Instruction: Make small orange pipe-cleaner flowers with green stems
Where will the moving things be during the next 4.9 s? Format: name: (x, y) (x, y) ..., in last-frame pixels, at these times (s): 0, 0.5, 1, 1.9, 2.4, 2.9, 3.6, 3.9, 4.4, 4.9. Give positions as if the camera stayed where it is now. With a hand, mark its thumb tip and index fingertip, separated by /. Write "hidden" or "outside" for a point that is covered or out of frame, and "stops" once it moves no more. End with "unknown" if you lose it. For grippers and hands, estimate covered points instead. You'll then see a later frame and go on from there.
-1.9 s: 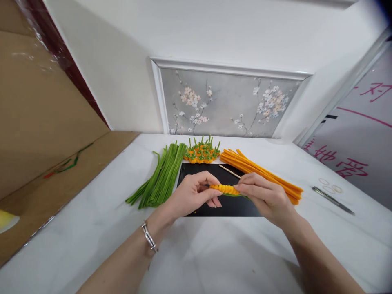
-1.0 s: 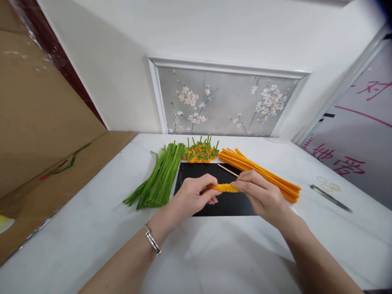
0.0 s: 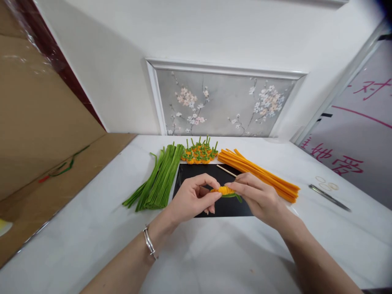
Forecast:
orange pipe-cleaner flower with green stem: (225, 191) (226, 191) (225, 193) (225, 192) (224, 193) (223, 189) (219, 178) (227, 197) (224, 202) (218, 197)
left hand: (223, 195)/(218, 192) (223, 195)/(222, 193) (223, 195)/(222, 193) (219, 193)/(221, 192) (216, 194)/(218, 193) (216, 188)/(219, 188) (220, 181)/(218, 175) (225, 191)/(231, 190) (222, 195)/(228, 203) (220, 185)/(221, 196)
right hand: (241, 191)/(226, 187) (240, 192)/(227, 187) (236, 195)/(226, 192) (240, 193)/(223, 188) (235, 195)/(226, 193) (235, 190)/(228, 186) (220, 197)/(215, 195) (230, 185)/(228, 186) (226, 190)/(226, 195) (231, 181)/(228, 183)

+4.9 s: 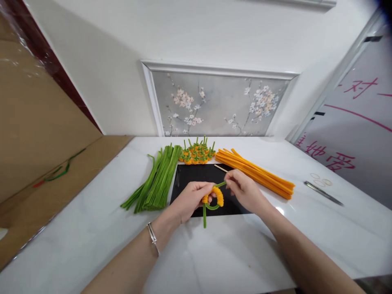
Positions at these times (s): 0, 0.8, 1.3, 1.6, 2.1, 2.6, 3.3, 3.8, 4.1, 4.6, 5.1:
orange pipe-cleaner flower with green stem: (216, 196) (213, 197) (215, 199) (218, 193) (218, 192) (211, 198) (210, 195) (210, 193) (213, 198) (208, 191) (212, 195)
left hand: (217, 185)/(219, 195) (217, 190)/(218, 189) (219, 191)/(223, 192) (228, 208)/(222, 177) (221, 198)/(227, 190) (216, 177)/(225, 185) (218, 182)/(217, 195) (215, 177)/(218, 190) (221, 187)/(217, 198) (213, 177)/(217, 184) (216, 184)/(215, 196)
right hand: (228, 180)/(226, 183) (235, 177)/(231, 181) (223, 187)/(219, 187) (226, 183)/(225, 185) (234, 179)/(231, 181) (227, 184)/(225, 189) (238, 179)/(235, 183) (224, 189)/(220, 189) (223, 189)/(224, 197) (224, 188)/(221, 188) (221, 190)/(223, 198)

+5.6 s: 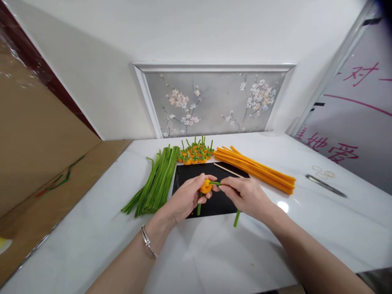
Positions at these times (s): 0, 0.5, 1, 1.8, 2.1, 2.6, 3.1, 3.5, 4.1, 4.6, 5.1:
orange pipe-cleaner flower with green stem: (206, 187) (213, 185) (215, 188) (218, 186) stops
left hand: (208, 176)/(217, 180) (216, 192)/(217, 176) (223, 194)/(218, 187) (216, 183)/(221, 178) (217, 186)/(220, 182) (218, 190)/(218, 179) (223, 192)/(223, 187) (223, 190)/(219, 185) (222, 191)/(220, 180) (219, 186)/(221, 184) (221, 191)/(225, 185)
right hand: (222, 187)/(220, 191) (225, 186)/(216, 181) (228, 195)/(228, 204) (221, 191)/(219, 182) (223, 193)/(221, 184) (225, 191)/(222, 186) (227, 192)/(223, 188) (225, 193)/(221, 189) (224, 191)/(221, 184) (224, 191)/(222, 185) (227, 189)/(223, 187)

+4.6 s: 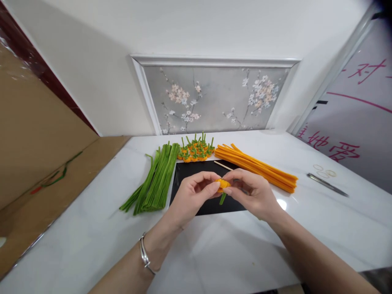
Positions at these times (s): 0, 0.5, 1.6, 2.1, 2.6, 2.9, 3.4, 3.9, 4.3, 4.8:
orange pipe-cleaner flower with green stem: (223, 185) (220, 185) (220, 190) (220, 190) (220, 189) (218, 189) (218, 187) (219, 187) (214, 180) (210, 166)
left hand: (221, 184)/(223, 182) (222, 189)/(227, 183) (222, 191)/(232, 184) (221, 192)/(233, 186) (220, 192)/(232, 187) (220, 192)/(232, 189) (222, 189)/(227, 181) (221, 189)/(229, 184) (217, 182)/(222, 175) (214, 168)/(216, 161)
right hand: (226, 189)/(223, 184) (229, 187)/(225, 186) (228, 189)/(222, 194) (226, 189)/(223, 197) (227, 188)/(222, 195) (227, 189)/(222, 196) (228, 185)/(228, 198) (228, 186)/(223, 193) (220, 177)/(220, 187) (215, 165)/(212, 173)

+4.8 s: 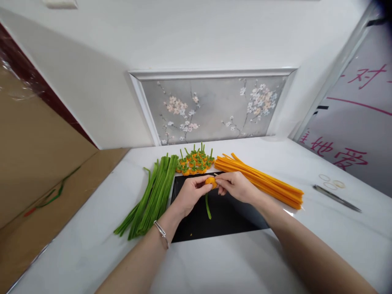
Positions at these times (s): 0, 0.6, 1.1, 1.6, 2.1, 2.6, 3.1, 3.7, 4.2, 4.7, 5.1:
left hand: (215, 186)/(218, 177) (214, 184)/(217, 178) (214, 185)/(218, 178) (215, 186)/(218, 179) (213, 179)/(211, 174) (214, 179)/(215, 178) (216, 179)/(213, 172) (210, 173)/(210, 174) (213, 174)/(213, 174) (215, 185)/(216, 177) (211, 184)/(213, 175)
right hand: (216, 181)/(214, 190) (214, 180)/(212, 187) (215, 180)/(213, 188) (217, 182)/(215, 191) (216, 178)/(210, 176) (215, 180)/(214, 180) (223, 168)/(216, 173) (216, 184)/(215, 182) (218, 182)/(212, 186) (218, 181)/(215, 185) (227, 178)/(218, 173)

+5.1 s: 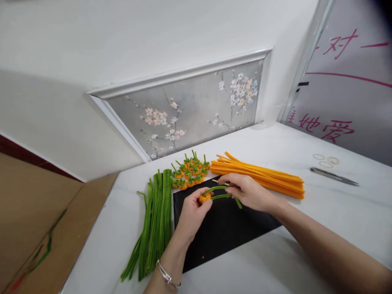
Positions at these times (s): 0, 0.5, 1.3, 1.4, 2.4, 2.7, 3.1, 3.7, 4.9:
orange pipe-cleaner flower with green stem: (206, 198) (213, 203) (217, 203) (217, 202) (217, 206) (213, 197) (214, 202) (214, 195) (214, 198)
left hand: (214, 200)/(213, 188) (217, 206)/(226, 192) (221, 207)/(230, 196) (220, 208)/(228, 194) (221, 207)/(229, 202) (222, 203)/(219, 190) (224, 206)/(230, 192) (223, 201)/(220, 187) (222, 201)/(223, 190)
right hand: (229, 188)/(218, 185) (218, 201)/(220, 205) (224, 191)/(224, 196) (224, 190)/(223, 194) (220, 200)/(218, 204) (221, 199)/(217, 203) (223, 201)/(218, 207) (222, 195)/(217, 197) (221, 194)/(217, 197)

